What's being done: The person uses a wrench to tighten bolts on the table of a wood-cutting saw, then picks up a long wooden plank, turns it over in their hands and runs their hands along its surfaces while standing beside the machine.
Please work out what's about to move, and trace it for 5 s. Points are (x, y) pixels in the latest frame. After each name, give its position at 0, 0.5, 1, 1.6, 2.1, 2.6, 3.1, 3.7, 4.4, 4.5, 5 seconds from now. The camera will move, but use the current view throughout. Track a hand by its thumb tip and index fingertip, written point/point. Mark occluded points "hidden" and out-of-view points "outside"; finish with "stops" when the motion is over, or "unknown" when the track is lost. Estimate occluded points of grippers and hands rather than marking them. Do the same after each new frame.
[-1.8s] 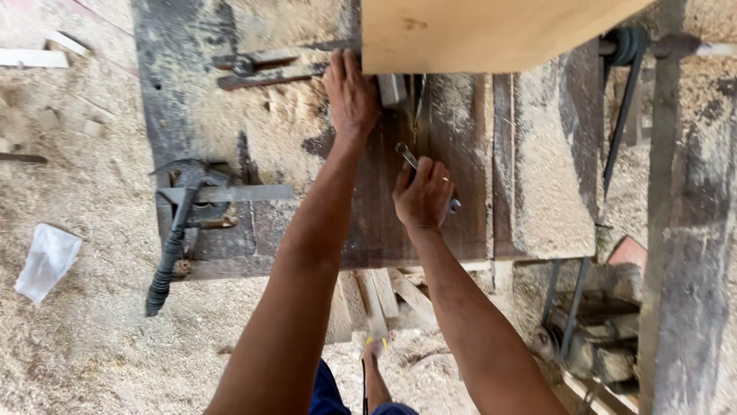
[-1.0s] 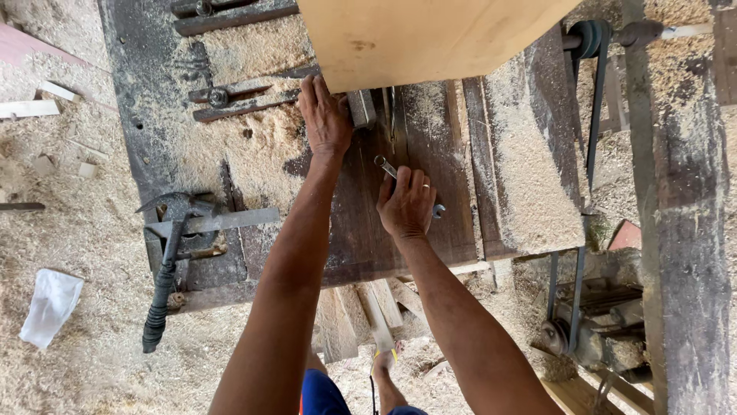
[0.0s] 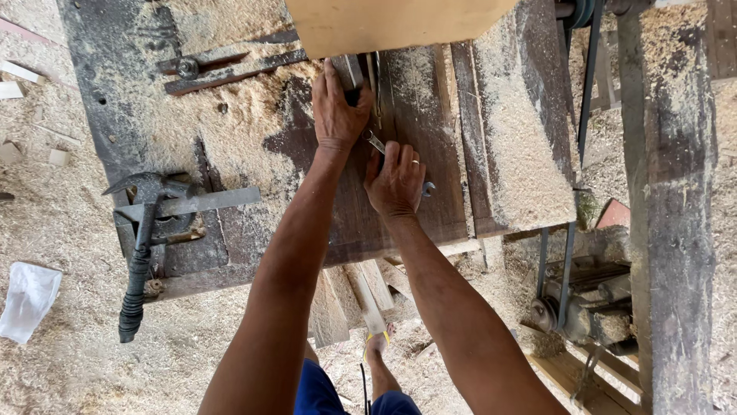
silver combination wrench: (395, 160) (392, 161) (388, 162) (221, 59) (197, 52) (199, 50) (199, 47) (196, 42) (200, 50) (206, 63) (325, 129)
wooden saw fence with two slotted arms: (344, 66) (338, 65) (334, 63) outside outside outside outside outside outside stops
left hand: (360, 89)/(322, 60) (356, 94)/(319, 64) (353, 98)/(318, 65) outside outside outside outside outside outside outside/(180, 13) (281, 79)/(268, 59)
right hand: (376, 154)/(388, 150) (373, 157)/(385, 148) (370, 159)/(384, 146) (228, 62)/(233, 45) (182, 61)/(208, 36) (190, 73)/(203, 37) (191, 65)/(207, 39) (190, 60)/(204, 37) (185, 77)/(212, 36) (189, 52)/(196, 14) (334, 137)/(331, 115)

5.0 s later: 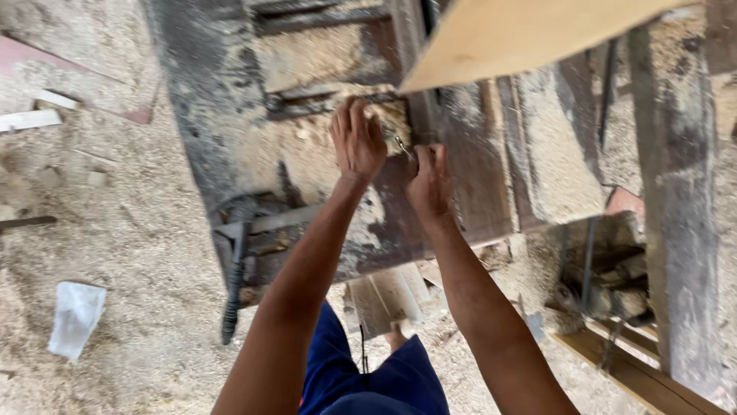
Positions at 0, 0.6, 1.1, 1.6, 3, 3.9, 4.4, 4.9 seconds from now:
silver combination wrench: (408, 154) (444, 174) (444, 171) stops
wooden saw fence with two slotted arms: (401, 29) (386, 84) (383, 82) (382, 79) (382, 72) (378, 63) (379, 56) (384, 51)
left hand: (375, 117)/(365, 102) (396, 101)/(378, 81) (391, 93)/(372, 79) (393, 95)/(373, 80) (394, 87)/(366, 78) (396, 89)/(369, 77) (394, 86)/(366, 74) (398, 91)/(378, 73)
right hand: (414, 160)/(414, 143) (435, 174)/(442, 154) (434, 171)/(442, 152) stops

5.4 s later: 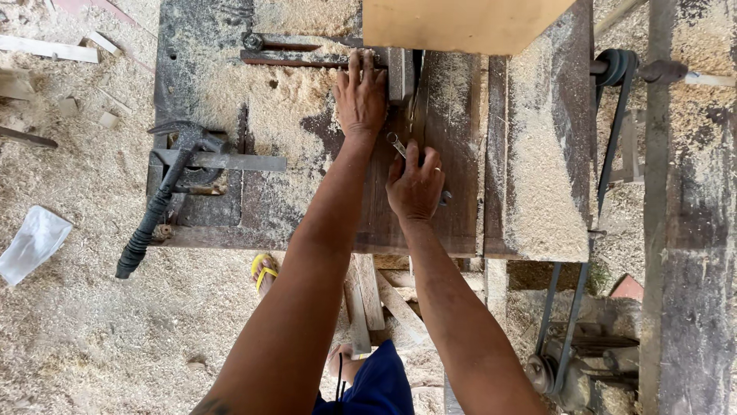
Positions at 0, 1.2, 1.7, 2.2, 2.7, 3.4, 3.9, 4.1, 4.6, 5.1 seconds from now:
silver combination wrench: (415, 164) (415, 163) (415, 163) (415, 163) (415, 163) (414, 164) (414, 162) (394, 156) (257, 41) (257, 53)
wooden saw fence with two slotted arms: (393, 60) (396, 62) (397, 61) (395, 61) (395, 63) (394, 63) outside stops
left hand: (381, 70)/(364, 46) (377, 66)/(363, 45) (377, 64)/(362, 43) (376, 65)/(361, 42) (376, 66)/(363, 45) (377, 64)/(363, 43) (375, 72)/(352, 41) (340, 90)/(313, 61) (240, 55)/(232, 11) (251, 66)/(250, 40)
right hand: (400, 158)/(414, 141) (401, 158)/(416, 140) (402, 157)/(416, 140) (401, 158)/(415, 141) (402, 159)/(416, 142) (400, 158)/(414, 141) (401, 157)/(416, 140) (391, 157)/(397, 135) (259, 48)/(246, 19) (257, 54)/(266, 41)

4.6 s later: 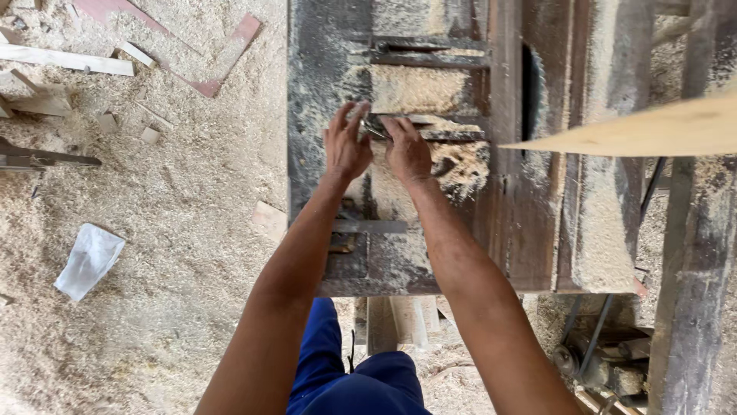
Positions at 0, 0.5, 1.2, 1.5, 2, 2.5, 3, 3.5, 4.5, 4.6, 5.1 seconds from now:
silver combination wrench: (389, 134) (375, 132) (373, 129) (377, 131) (405, 134) (407, 126) (389, 154) (413, 108) (417, 137) (415, 125) (416, 115)
left hand: (365, 137)/(364, 104) (368, 143)/(368, 120) (368, 144)/(369, 117) (362, 145)/(368, 119) (365, 146)/(367, 118) (384, 146)/(368, 113) (382, 139)/(374, 113) (396, 145)/(369, 109) stops
right hand: (389, 138)/(383, 116) (375, 133)/(384, 122) (371, 129)/(381, 120) (374, 132)/(383, 122) (385, 131)/(395, 130) (387, 123)/(400, 122) (382, 139)/(387, 154) (382, 123)/(401, 123) (390, 125)/(408, 131) (386, 125)/(404, 131) (391, 129)/(403, 119)

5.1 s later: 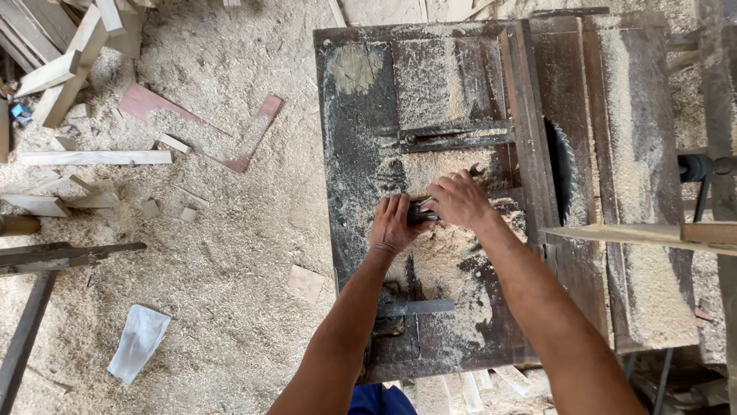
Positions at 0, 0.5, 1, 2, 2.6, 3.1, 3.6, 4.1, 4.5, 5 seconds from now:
silver combination wrench: (449, 191) (450, 213) (447, 228) (434, 242) (426, 172) (399, 175) (405, 173) (395, 161) (388, 152) (395, 159)
left hand: (434, 226)/(407, 196) (424, 224)/(407, 194) (420, 218)/(411, 197) (397, 232)/(402, 203) (399, 164)/(407, 135) (398, 156)/(403, 141) (395, 158)/(407, 149) (385, 130)/(407, 125) (381, 144)/(413, 133) (385, 144)/(408, 135)
right hand: (426, 207)/(436, 195) (424, 208)/(441, 208) (427, 212)/(441, 222) (423, 219)/(426, 237) (415, 153)/(422, 169) (401, 158)/(397, 175) (403, 166)/(415, 163) (391, 153)/(403, 156) (385, 148)/(399, 157) (399, 149)/(391, 164)

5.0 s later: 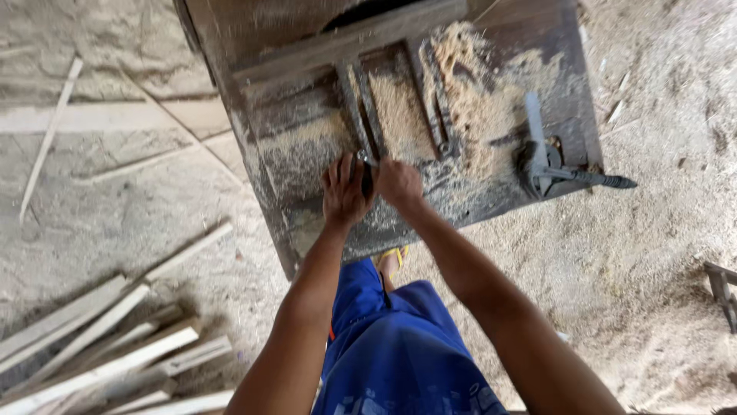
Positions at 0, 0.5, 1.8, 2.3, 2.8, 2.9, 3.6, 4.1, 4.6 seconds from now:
silver combination wrench: (382, 168) (380, 166) (404, 189) (389, 129) (387, 131) (393, 131) (415, 153) (409, 140) (413, 182)
left hand: (373, 182)/(358, 161) (377, 182)/(361, 160) (380, 179)/(367, 150) stops
right hand: (374, 167)/(386, 171) (372, 167)/(384, 167) (393, 172)/(397, 189) (386, 159)/(402, 147) (382, 159)/(396, 149) (382, 157)/(401, 151) (391, 162)/(418, 162) (383, 163)/(402, 150) (386, 168)/(400, 183)

